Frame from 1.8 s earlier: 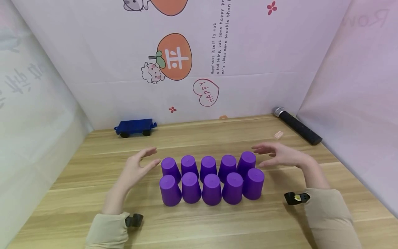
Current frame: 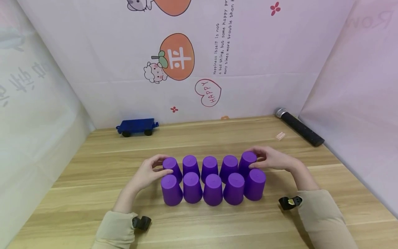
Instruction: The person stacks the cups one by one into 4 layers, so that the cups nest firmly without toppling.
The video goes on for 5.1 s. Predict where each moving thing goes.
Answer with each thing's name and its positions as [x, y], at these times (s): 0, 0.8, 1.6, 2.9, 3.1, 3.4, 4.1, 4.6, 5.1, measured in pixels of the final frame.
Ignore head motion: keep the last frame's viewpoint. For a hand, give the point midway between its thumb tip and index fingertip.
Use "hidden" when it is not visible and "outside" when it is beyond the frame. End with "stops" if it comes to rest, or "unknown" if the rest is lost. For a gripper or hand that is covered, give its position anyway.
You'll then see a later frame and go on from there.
purple plastic cup: [248, 163] [247, 151] [222, 145] [218, 147] stops
purple plastic cup: [172, 169] [171, 169] [172, 168] [172, 168] [172, 168] [172, 169] [171, 168] [163, 161] [171, 150]
left hand: [175, 165] [175, 165] [175, 165] [175, 165] [175, 165] [175, 165] [174, 165] [166, 153] [174, 143]
right hand: [251, 161] [249, 144] [224, 139] [226, 138] [234, 138] [242, 147] [237, 163] [234, 164] [233, 164]

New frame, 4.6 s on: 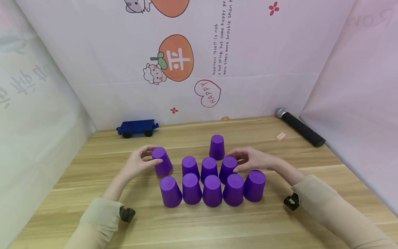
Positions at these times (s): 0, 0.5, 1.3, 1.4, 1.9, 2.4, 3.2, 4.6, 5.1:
purple plastic cup: [162, 162] [170, 151] [195, 148] [196, 148] [200, 148] stops
purple plastic cup: [228, 167] [228, 168] [228, 168] [228, 168] [228, 168] [228, 168] [229, 168] [239, 146] [233, 146]
left hand: [165, 154] [173, 144] [198, 142] [200, 142] [204, 143] [200, 142] [180, 144] [194, 164] [193, 164]
right hand: [233, 164] [232, 165] [232, 165] [233, 165] [233, 166] [233, 166] [233, 165] [243, 139] [237, 141]

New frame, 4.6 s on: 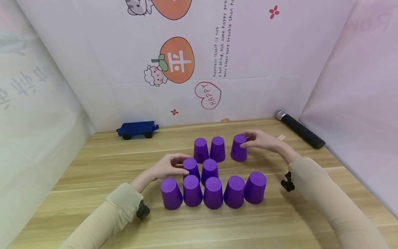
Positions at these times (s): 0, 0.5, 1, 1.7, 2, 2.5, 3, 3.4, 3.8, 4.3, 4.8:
purple plastic cup: [191, 169] [191, 169] [191, 168] [185, 170] [178, 168] [172, 160] [176, 155] [180, 154] [184, 153] stops
left hand: [195, 166] [194, 166] [194, 165] [189, 165] [180, 161] [174, 152] [179, 148] [183, 147] [187, 146] [185, 147] [162, 151]
right hand: [243, 141] [238, 142] [237, 143] [249, 141] [258, 146] [270, 157] [270, 177] [264, 181] [261, 181] stops

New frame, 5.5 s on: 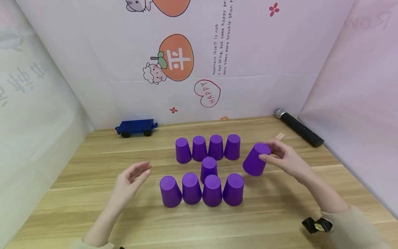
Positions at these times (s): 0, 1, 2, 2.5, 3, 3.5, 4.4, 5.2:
purple plastic cup: [256, 159] [228, 127] stops
purple plastic cup: [170, 191] [170, 191] [171, 191] [169, 191] [165, 182] [161, 163] [173, 134] [187, 131]
left hand: [153, 167] [169, 180] [174, 183] [173, 184] [169, 173] [165, 152] [176, 124] [192, 122]
right hand: [264, 151] [233, 118] [230, 121] [230, 121] [243, 119] [258, 144] [243, 185] [237, 182]

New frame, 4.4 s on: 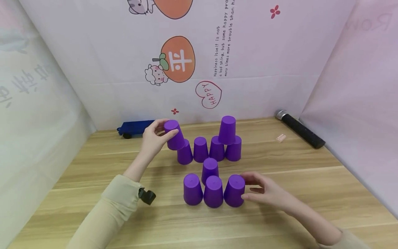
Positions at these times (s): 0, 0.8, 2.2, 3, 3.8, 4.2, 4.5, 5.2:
purple plastic cup: [174, 135] [189, 132] stops
purple plastic cup: [234, 191] [234, 191] [238, 190] [265, 139] [231, 99] [212, 104] [209, 112] [209, 128]
left hand: [178, 125] [194, 123] [183, 129] [190, 172] [196, 183] stops
right hand: [245, 186] [238, 183] [242, 182] [275, 131] [237, 88] [215, 95] [212, 103] [211, 120]

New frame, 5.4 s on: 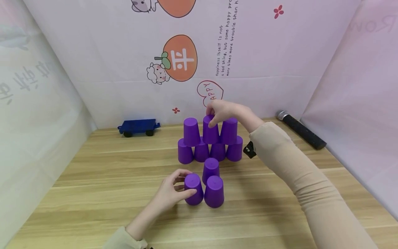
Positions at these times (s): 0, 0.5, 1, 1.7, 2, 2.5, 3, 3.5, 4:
purple plastic cup: [194, 189] [194, 189] [194, 189] [175, 164] [170, 151] [174, 125] [186, 110] [196, 106] [200, 107]
left hand: [198, 182] [198, 182] [198, 182] [179, 154] [173, 141] [176, 114] [188, 99] [200, 94] [204, 96]
right hand: [212, 121] [213, 122] [212, 121] [234, 118] [242, 147] [233, 181] [220, 187] [217, 188] [217, 189]

